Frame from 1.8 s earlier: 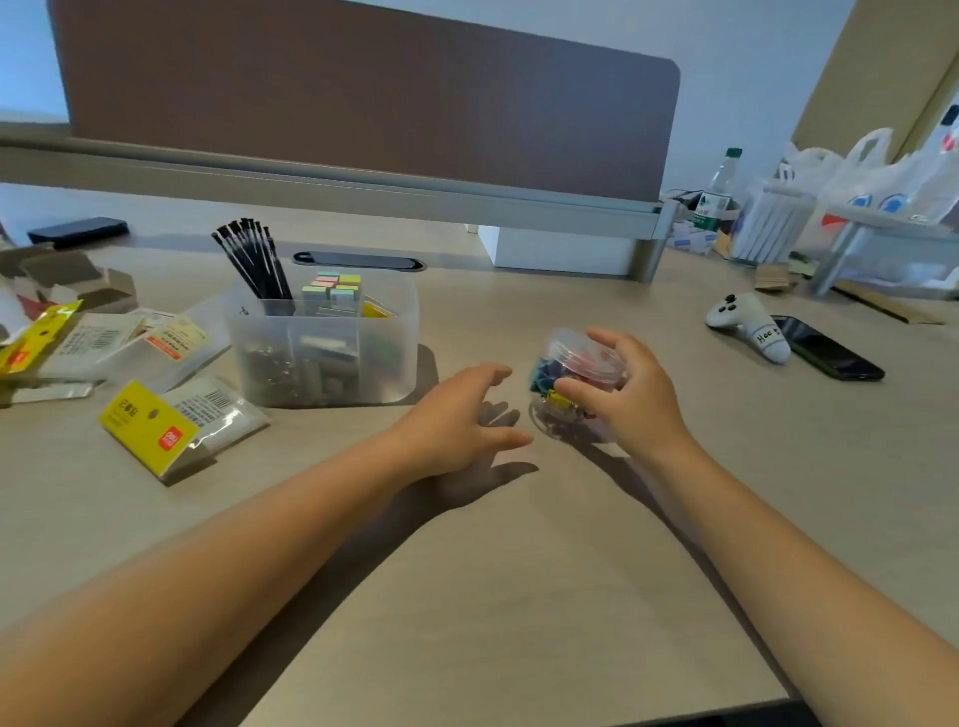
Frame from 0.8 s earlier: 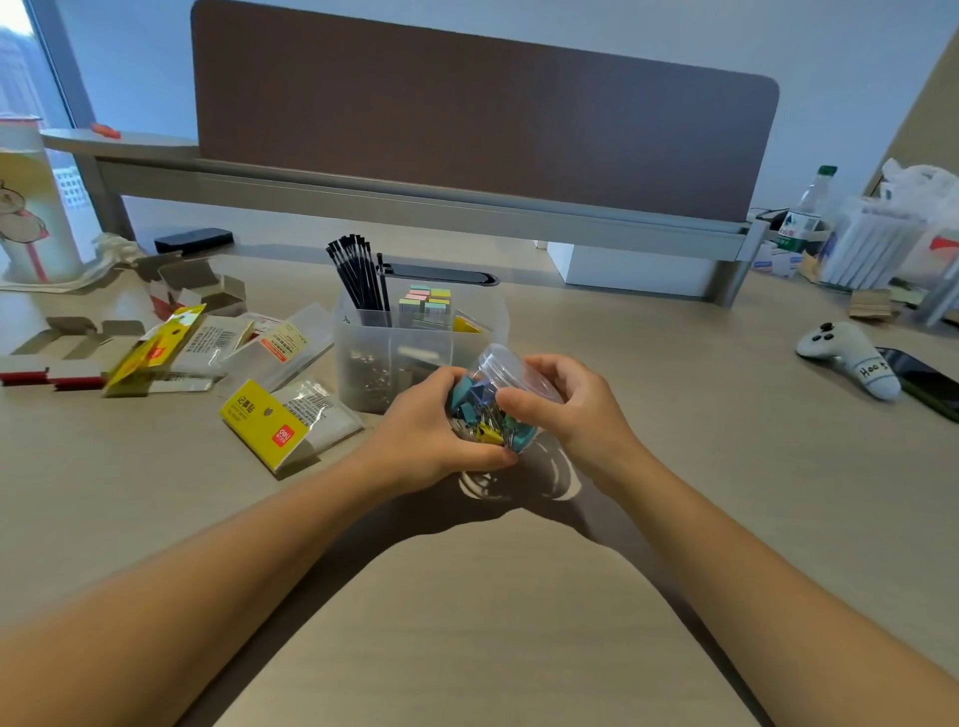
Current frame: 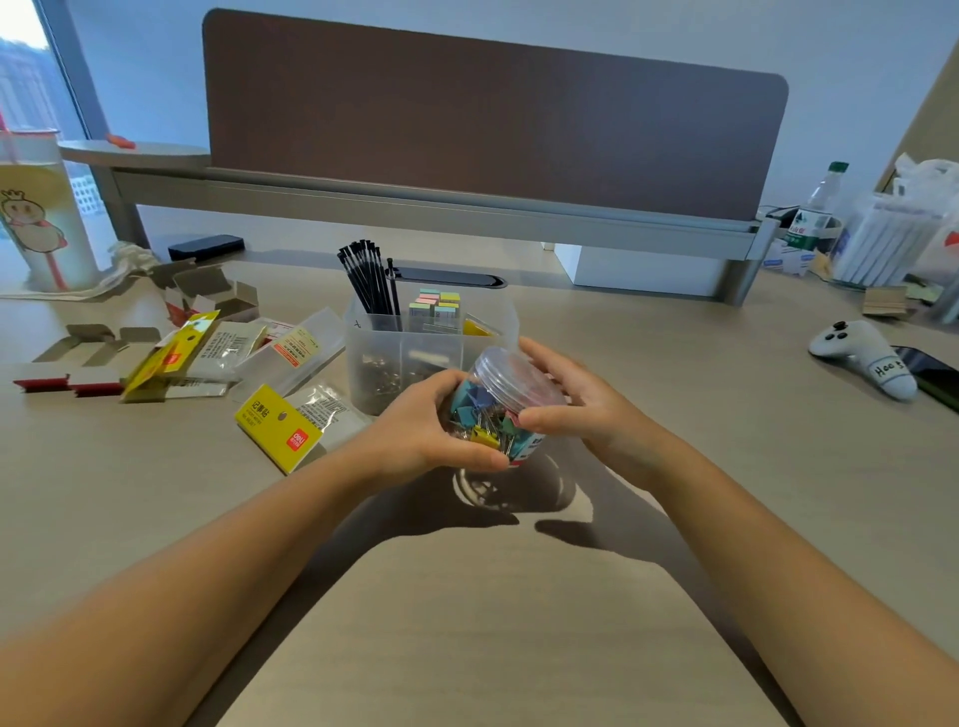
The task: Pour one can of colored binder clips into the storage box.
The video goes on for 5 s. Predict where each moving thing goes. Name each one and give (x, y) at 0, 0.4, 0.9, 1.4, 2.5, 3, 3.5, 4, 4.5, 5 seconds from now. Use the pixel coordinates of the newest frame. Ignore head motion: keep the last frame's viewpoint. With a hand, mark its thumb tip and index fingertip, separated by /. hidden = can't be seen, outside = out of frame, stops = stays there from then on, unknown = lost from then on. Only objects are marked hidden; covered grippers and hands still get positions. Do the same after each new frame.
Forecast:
clear plastic can: (496, 411) (488, 413) (484, 421) (502, 396) (475, 232) (472, 249) (471, 248) stops
clear round plastic lid: (518, 381) (510, 384) (588, 382) (589, 447) stops
colored binder clips: (490, 420) (481, 420) (482, 426) (498, 402) (475, 238) (470, 255) stops
left hand: (509, 458)/(502, 382) (500, 454)/(488, 381) (487, 461)/(485, 384) (502, 448)/(504, 361) (472, 233)/(462, 198) (470, 256)/(466, 201) (474, 268)/(471, 202) (471, 266)/(471, 200) (473, 269)/(473, 196) (477, 272)/(480, 199)
right hand: (505, 410)/(498, 332) (470, 404)/(505, 321) (557, 401)/(573, 347) (569, 361)/(545, 366) (522, 232)/(510, 240) (509, 244)/(493, 247) (511, 239)/(497, 245) (507, 241)/(495, 245) (505, 240)/(495, 244) (515, 241)/(499, 242)

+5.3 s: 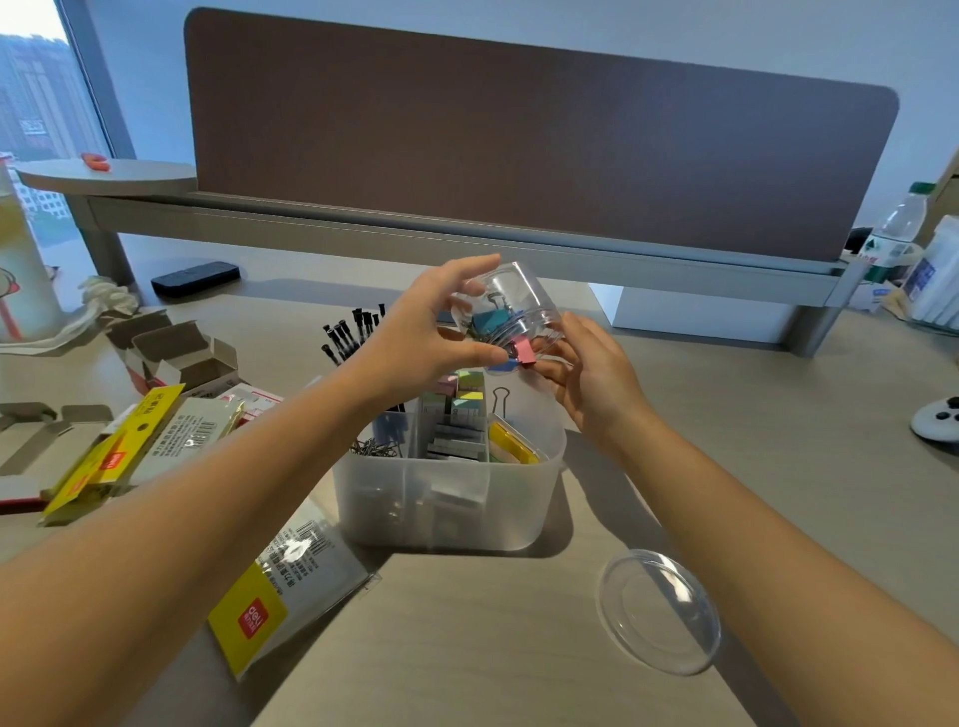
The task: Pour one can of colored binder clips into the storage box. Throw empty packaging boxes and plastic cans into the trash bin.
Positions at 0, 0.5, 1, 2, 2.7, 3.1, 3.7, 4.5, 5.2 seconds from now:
clear plastic can: (506, 307) (505, 311) (518, 314) (535, 305) (435, 502) (156, 478) outside outside outside
clear round plastic lid: (659, 610) (659, 610) (659, 610) (659, 610) (605, 626) (260, 641) hidden outside hidden
colored binder clips: (502, 330) (525, 413) stops
left hand: (503, 339)/(497, 247) (505, 344)/(492, 267) (513, 364)/(509, 276) (535, 301)/(497, 227) (375, 576)/(402, 581) outside unknown
right hand: (560, 308)/(537, 313) (556, 311)/(529, 320) (565, 322)/(549, 316) (624, 327)/(586, 338) (569, 669)/(597, 543) outside/(213, 572) unknown

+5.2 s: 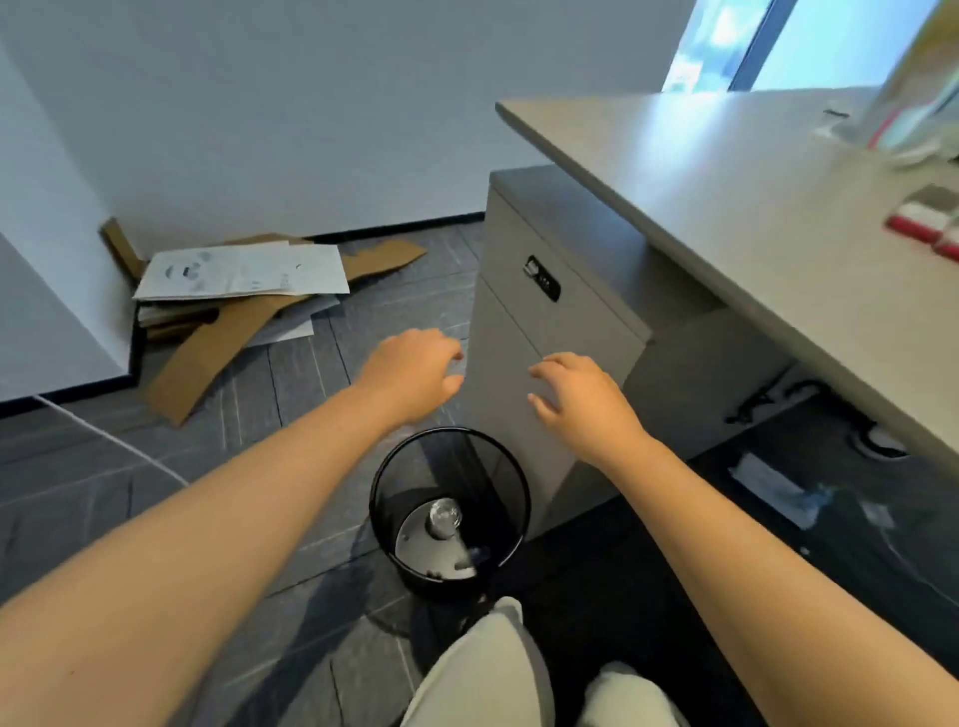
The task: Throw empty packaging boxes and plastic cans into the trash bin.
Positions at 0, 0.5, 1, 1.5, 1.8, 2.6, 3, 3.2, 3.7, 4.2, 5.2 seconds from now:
yellow and clear plastic packet: outside outside outside outside outside outside (631, 307) (536, 380) (492, 462) (421, 546) (421, 546)
translucent plastic box with label: outside outside outside outside outside outside (540, 231) (407, 345) (435, 465) (440, 527) (440, 527)
left hand: (462, 367)/(459, 345) (730, 274)/(725, 234) outside outside outside outside (504, 268)/(478, 196) (396, 372)/(375, 324) (428, 468)/(417, 438) (415, 459)/(411, 440) (892, 282)/(882, 236)
right hand: (527, 388)/(527, 360) (910, 321)/(902, 274) outside outside outside outside (679, 326)/(671, 316) (559, 398)/(546, 391) (500, 456)/(495, 447) (484, 465)/(482, 446) outside

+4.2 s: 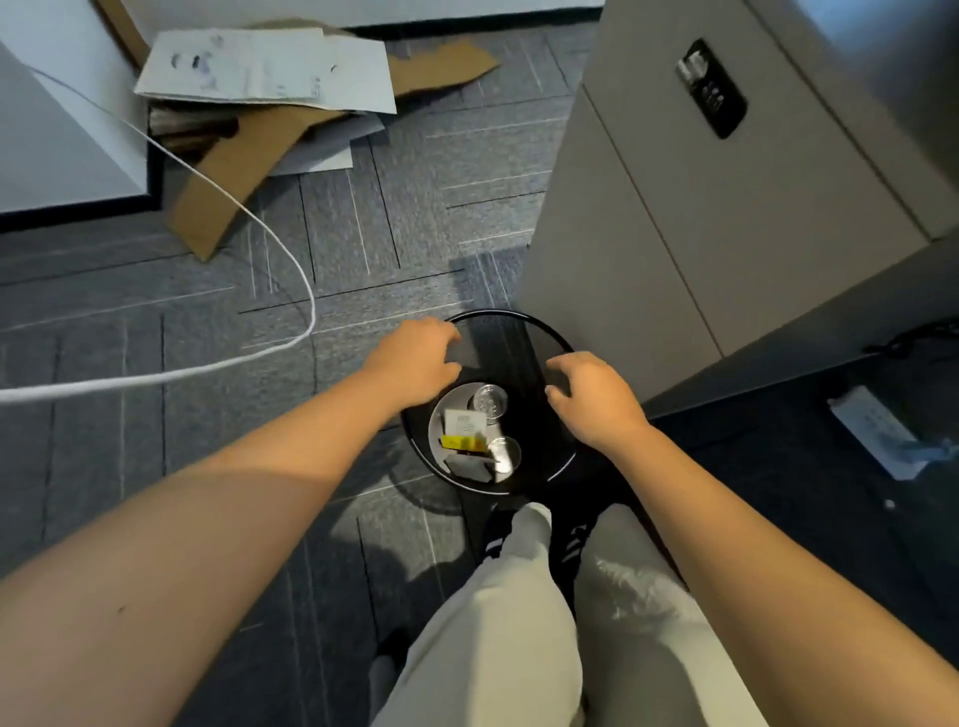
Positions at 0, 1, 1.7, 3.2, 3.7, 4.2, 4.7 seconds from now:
small red and white cardboard tray: outside outside outside (451, 295) (460, 411) stops
small red and white cardboard tray: outside outside outside (560, 313) (513, 399) (484, 450) (484, 450)

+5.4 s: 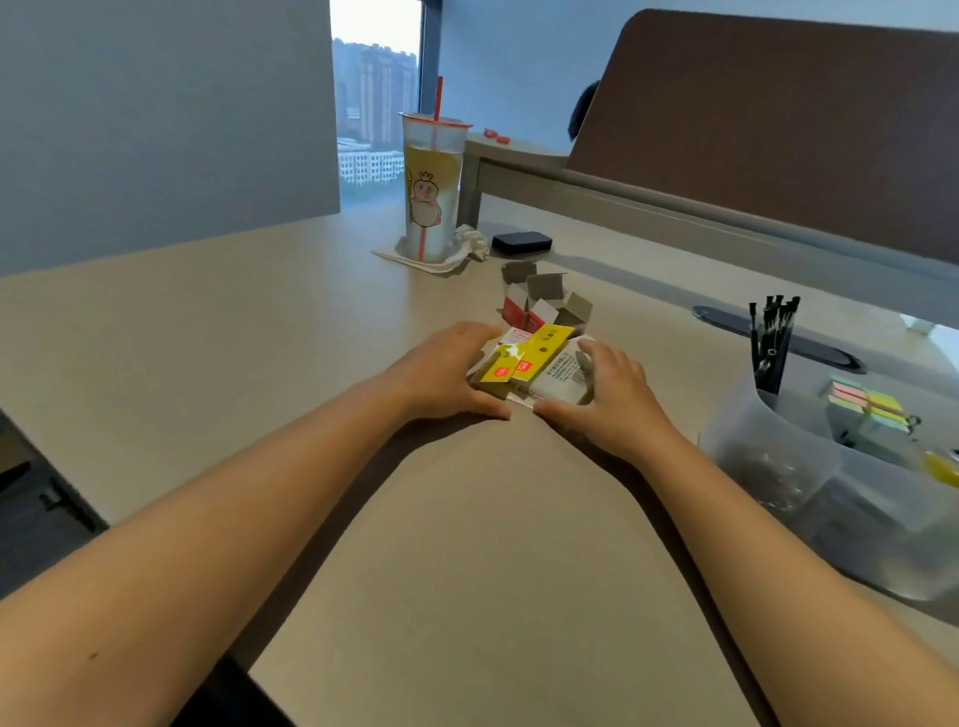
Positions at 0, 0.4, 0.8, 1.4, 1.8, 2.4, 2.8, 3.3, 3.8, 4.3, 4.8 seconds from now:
bunch of yellow and clear wrappers: (533, 364) (507, 389) (475, 378) (422, 384) (49, 454) outside outside outside stops
flat red and white box sleeve: (612, 363) (612, 363) (614, 359) (558, 364) (299, 404) (143, 669) outside outside stops
flat red and white box sleeve: (514, 339) (514, 339) (514, 339) (514, 339) (514, 339) (514, 339) (514, 339) (514, 339) (514, 339) (514, 339) (490, 324)
left hand: (517, 406)/(506, 320) (512, 415)/(511, 359) (491, 415)/(468, 333) (433, 418)/(409, 341) (25, 552)/outside outside outside outside outside (386, 424)/(379, 368) (500, 346)/(483, 290)
right hand: (530, 401)/(570, 337) (524, 398)/(545, 337) (568, 381)/(592, 351) (546, 381)/(560, 348) (227, 464)/(255, 382) outside outside outside outside (508, 416)/(510, 378) (532, 323)/(558, 299)

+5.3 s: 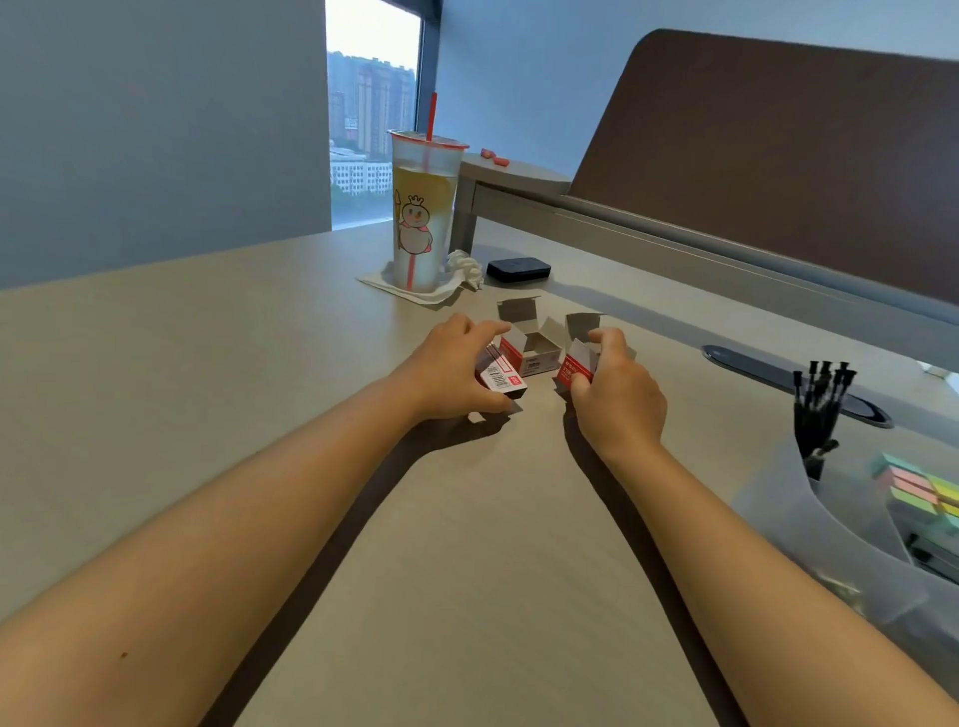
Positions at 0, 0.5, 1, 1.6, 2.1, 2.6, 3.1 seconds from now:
flat red and white box sleeve: (501, 375) (521, 383) (502, 376) (396, 392) outside outside outside
open red and white carton: (526, 342) (523, 329) (516, 330) (421, 344) outside outside outside
open red and white carton: (580, 360) (590, 368) (579, 370) (502, 384) outside outside outside
left hand: (516, 395)/(509, 313) (533, 400)/(525, 330) (521, 391)/(504, 346) (422, 400)/(404, 353) outside outside outside
right hand: (569, 363)/(592, 326) (577, 376)/(598, 340) (569, 375)/(583, 348) (485, 394)/(508, 358) outside outside outside

